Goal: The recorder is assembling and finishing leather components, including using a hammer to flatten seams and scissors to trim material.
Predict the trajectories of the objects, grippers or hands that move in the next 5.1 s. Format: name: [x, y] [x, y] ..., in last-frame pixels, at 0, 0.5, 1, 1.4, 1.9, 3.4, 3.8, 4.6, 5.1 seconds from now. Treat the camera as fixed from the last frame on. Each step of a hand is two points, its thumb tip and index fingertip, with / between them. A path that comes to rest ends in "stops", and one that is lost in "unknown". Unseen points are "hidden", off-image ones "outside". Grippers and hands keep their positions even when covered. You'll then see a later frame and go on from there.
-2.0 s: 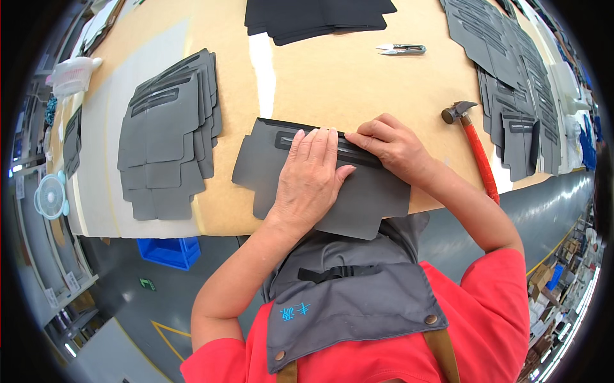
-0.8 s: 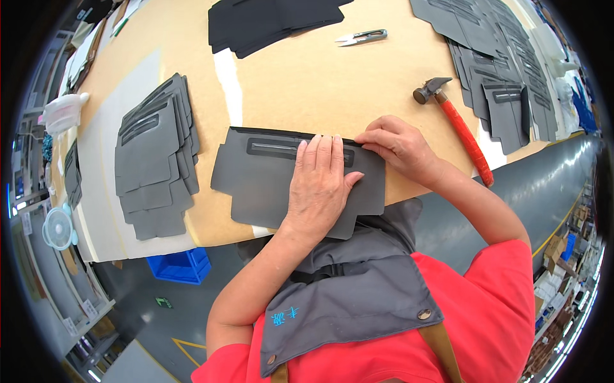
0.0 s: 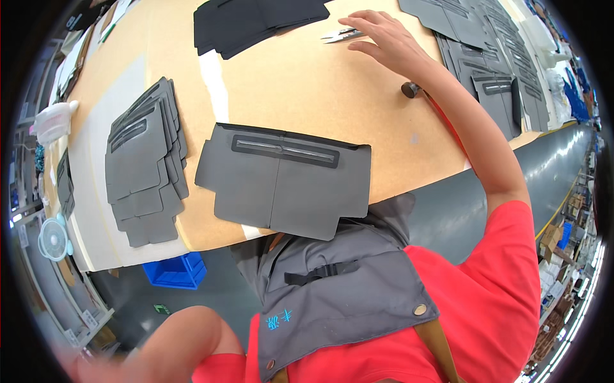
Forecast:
gray leather panel with black-edged slot: [282, 179] [282, 179] [275, 171] [296, 171] [298, 174] [298, 156] [292, 155] [300, 143] [290, 163]
metal thread snips: [343, 34] [341, 42] [316, 146] [293, 112] [286, 125] [278, 170] [289, 134] [305, 156] [285, 135]
left hand: [114, 256]/[63, 221] [124, 294]/[94, 274] [266, 136]/[256, 116] [262, 151]/[264, 153] [260, 163]/[270, 166] [250, 165]/[259, 168] [238, 170]/[250, 170] [244, 125]/[255, 131] [245, 161]/[252, 161]
right hand: [346, 43]/[334, 25] [346, 52]/[346, 49] [327, 153]/[322, 148] [283, 123]/[287, 132] [278, 136]/[288, 136] [304, 176]/[284, 155] [267, 134]/[289, 142] [288, 169]/[313, 161] [288, 144]/[276, 136]

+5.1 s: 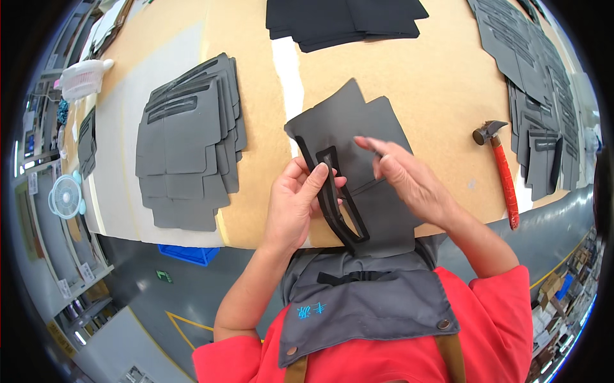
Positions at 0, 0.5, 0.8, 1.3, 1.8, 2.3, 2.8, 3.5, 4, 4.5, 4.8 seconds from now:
gray leather panel with black-edged slot: [362, 174] [366, 168] [366, 169] [366, 170] [358, 169] [342, 153] [352, 154] [358, 158] [359, 160] [358, 162] [361, 135]
metal thread snips: [374, 151] [349, 180] [347, 182] [348, 182] [343, 182] [347, 149] [351, 205] [354, 205] [356, 206] [357, 208] [363, 179]
left hand: [322, 164]/[325, 164] [327, 178]/[326, 173] [327, 182]/[327, 174] [329, 184]/[329, 177] [311, 182]/[312, 176] [292, 189]/[306, 197] [308, 190]/[318, 194] [326, 201]/[329, 200] [331, 207]/[327, 200] [330, 206]/[327, 201] [323, 121]/[315, 121]
right hand: [375, 161]/[358, 145] [362, 182]/[345, 184] [362, 183]/[341, 183] [361, 185]/[341, 183] [355, 187]/[344, 182] [343, 162]/[342, 144] [369, 208]/[357, 211] [370, 208]/[361, 212] [368, 209]/[362, 213] [377, 213]/[368, 214] [394, 197]/[391, 195]

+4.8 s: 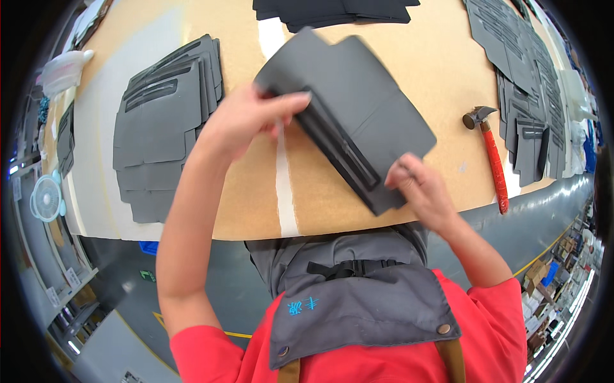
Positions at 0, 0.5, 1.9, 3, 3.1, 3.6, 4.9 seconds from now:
gray leather panel with black-edged slot: [349, 117] [396, 159] [343, 176] [344, 180] [344, 181] [358, 171] [364, 173]
metal thread snips: [352, 160] [357, 121] [346, 147] [345, 152] [345, 152] [354, 160] [351, 170]
left hand: [311, 101]/[302, 103] [303, 142]/[284, 117] [316, 154]/[318, 151] [323, 160]/[324, 156] [322, 160]/[323, 156] [312, 159]/[320, 155] [326, 175]/[324, 170]
right hand: [383, 181]/[381, 179] [372, 140]/[368, 118] [362, 146]/[353, 144] [354, 149]/[349, 152] [355, 148]/[351, 151] [370, 164]/[356, 166] [363, 173]/[359, 177]

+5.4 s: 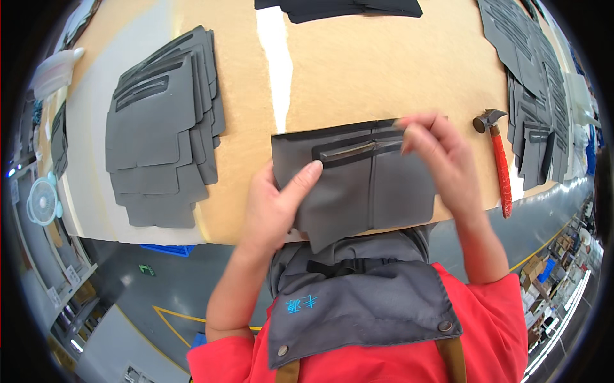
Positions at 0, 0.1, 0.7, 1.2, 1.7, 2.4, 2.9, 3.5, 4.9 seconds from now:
gray leather panel with black-edged slot: [361, 182] [358, 179] [346, 186] [349, 186] [350, 182] [349, 182] [346, 179] [348, 174] [350, 174]
metal thread snips: [409, 94] [416, 81] [423, 50] stops
left hand: [315, 164]/[315, 155] [305, 154]/[305, 148] [298, 164]/[284, 152] [294, 153]/[288, 152] [284, 145]/[280, 148] [284, 147]/[275, 147] [281, 134]/[274, 136] [370, 143]/[362, 131] [350, 181]/[352, 176]
right hand: [407, 130]/[399, 127] [420, 92]/[419, 83] [314, 149]/[313, 146] [321, 147]/[315, 139] [331, 180]/[315, 163] [330, 178]/[317, 165] [413, 131]/[416, 107] [408, 125]/[414, 111] [403, 131]/[405, 134]

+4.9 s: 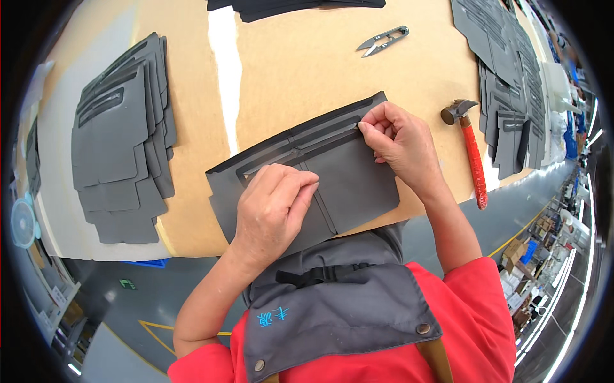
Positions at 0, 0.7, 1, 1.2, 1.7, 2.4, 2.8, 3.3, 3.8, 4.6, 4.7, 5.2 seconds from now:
gray leather panel with black-edged slot: [309, 177] [310, 178] [309, 176] [312, 176] [318, 179] [320, 168] [331, 178] [326, 186] stops
left hand: [309, 184]/[310, 179] [309, 185]/[313, 179] [308, 183]/[312, 178] [307, 185]/[311, 180] [314, 179]/[320, 174] [275, 160]/[271, 139] [250, 147]/[237, 132] [268, 151]/[261, 146] [266, 150]/[261, 147] [270, 147]/[258, 148] [269, 147]/[257, 147] [262, 156]/[262, 145]
right hand: [363, 128]/[367, 131] [365, 128]/[370, 130] [364, 128]/[369, 127] [363, 126]/[371, 124] [361, 124]/[370, 111] [318, 113]/[328, 102] [308, 157]/[313, 150] [307, 162]/[298, 152] [320, 169]/[290, 152] [315, 171]/[289, 150] stops

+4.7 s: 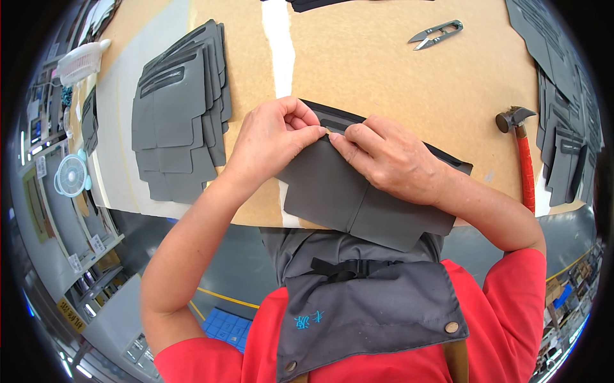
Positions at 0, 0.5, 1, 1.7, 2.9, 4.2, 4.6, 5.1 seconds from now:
gray leather panel with black-edged slot: [369, 180] [369, 178] [363, 179] [356, 180] [358, 185] [356, 196] [356, 192] [350, 181]
left hand: [320, 131]/[309, 130] [311, 138]/[312, 127] [313, 159]/[333, 136] [312, 168]/[335, 142] [336, 190]/[359, 163] [338, 200]/[376, 179] [355, 205]/[382, 179] [347, 193]/[377, 162]
right hand: [363, 160]/[338, 134] [364, 156]/[340, 132] [380, 167]/[357, 141] [384, 165]/[374, 152] [399, 187]/[382, 169] [411, 195]/[399, 180] [416, 200]/[401, 187] [411, 182]/[401, 170]

